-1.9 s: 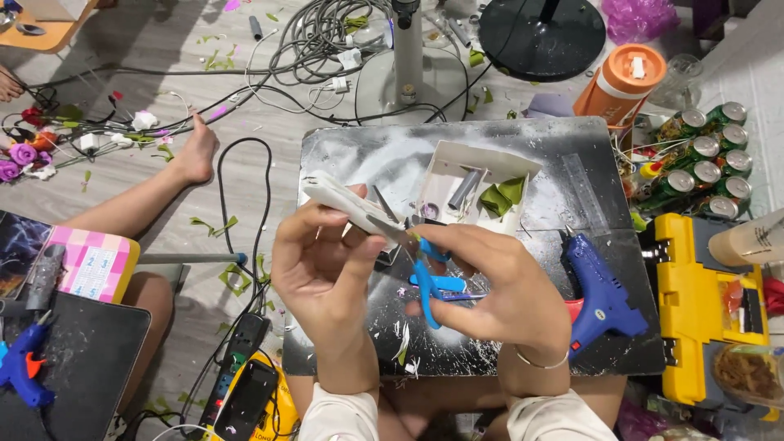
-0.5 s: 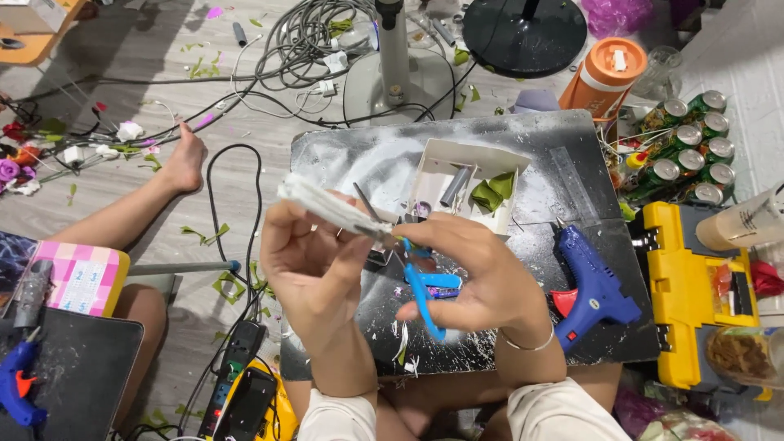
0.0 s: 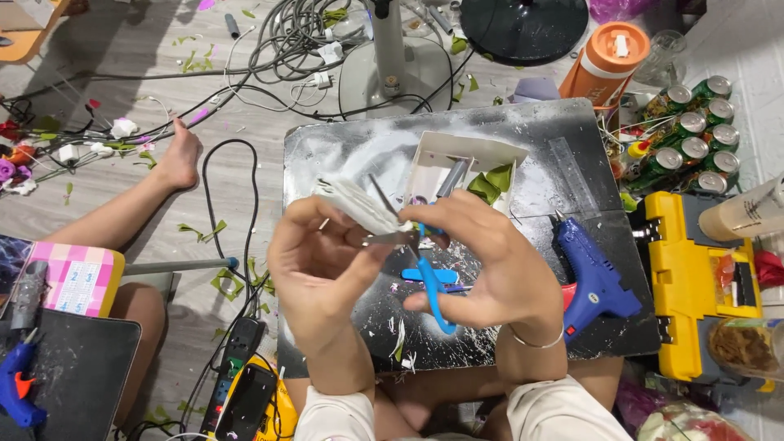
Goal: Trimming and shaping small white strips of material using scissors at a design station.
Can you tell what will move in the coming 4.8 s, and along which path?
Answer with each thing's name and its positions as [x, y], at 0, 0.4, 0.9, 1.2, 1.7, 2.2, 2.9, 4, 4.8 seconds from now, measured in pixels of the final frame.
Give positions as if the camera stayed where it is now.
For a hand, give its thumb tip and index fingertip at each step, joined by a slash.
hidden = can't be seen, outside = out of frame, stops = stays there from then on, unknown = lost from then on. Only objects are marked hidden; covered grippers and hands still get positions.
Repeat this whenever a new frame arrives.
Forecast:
blue-handled scissors: [414, 245] [423, 234] [427, 235] [431, 237] [422, 243] stops
folded white material strip: [359, 206] [380, 204] [371, 211] [375, 211] [374, 217] [349, 210] [323, 226] [322, 226] [342, 217]
left hand: [378, 255]/[335, 215] [397, 249]/[363, 215] [387, 256]/[353, 225] [384, 256]/[349, 222] [384, 257]/[343, 210] [375, 247]/[326, 192] [335, 235]/[283, 205] [345, 238]/[287, 211] [368, 246]/[299, 209]
right hand: [408, 310]/[402, 222] [431, 278]/[416, 215] [427, 279]/[419, 218] [424, 292]/[419, 208] [428, 273]/[415, 200] [428, 276]/[421, 201] [429, 275]/[419, 201] [433, 271]/[421, 199] [426, 278]/[411, 207]

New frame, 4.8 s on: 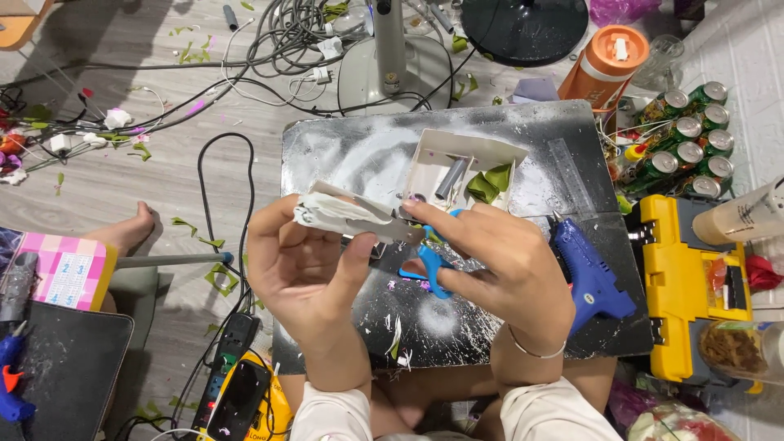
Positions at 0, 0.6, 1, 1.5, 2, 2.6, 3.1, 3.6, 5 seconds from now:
blue-handled scissors: [420, 239] [415, 235] [420, 239] [435, 250] [439, 241] [440, 234] [436, 237] [428, 237] [432, 248]
folded white material strip: [343, 216] [356, 211] [362, 213] [394, 226] [389, 216] [419, 225] [383, 216] [380, 209] [403, 238]
left hand: [369, 245]/[300, 207] [386, 252]/[328, 202] [380, 257]/[344, 195] [408, 259]/[388, 218] [399, 254]/[376, 211] [420, 259]/[411, 210] [390, 254]/[367, 209] [389, 252]/[360, 201] [403, 275]/[396, 228]
right hand: [427, 278]/[414, 207] [434, 279]/[403, 204] [448, 278]/[416, 222] [451, 276]/[425, 226] [425, 286]/[427, 210] [421, 278]/[429, 207] [413, 290]/[420, 203] [414, 281]/[420, 206] [437, 279]/[429, 227]

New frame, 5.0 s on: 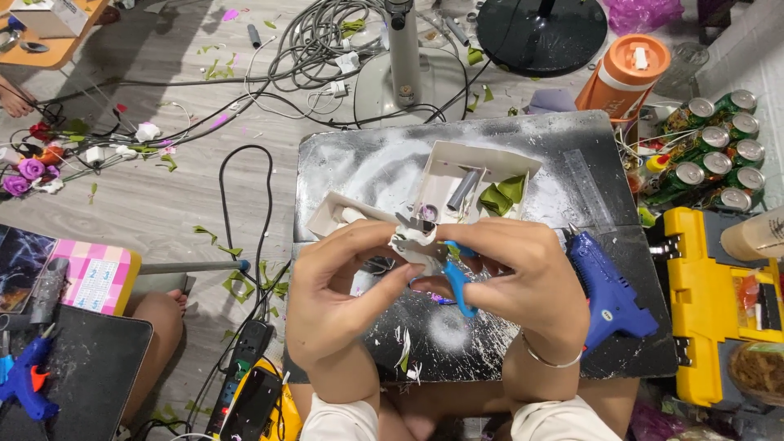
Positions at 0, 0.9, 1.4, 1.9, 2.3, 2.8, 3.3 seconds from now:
folded white material strip: [414, 246] [427, 255] [421, 240] [414, 256] [413, 258] [404, 264] [344, 239]
left hand: [414, 283]/[408, 236] [413, 290]/[420, 255] [409, 272]/[397, 235] [406, 280]/[396, 246] [401, 285]/[394, 254] [405, 285]/[396, 256] [331, 249]/[300, 226]
right hand: [448, 288]/[441, 237] [433, 294]/[430, 236] [419, 303]/[430, 218] [454, 313]/[436, 245] [455, 316]/[437, 249] [449, 304]/[440, 251] [449, 297]/[426, 227]

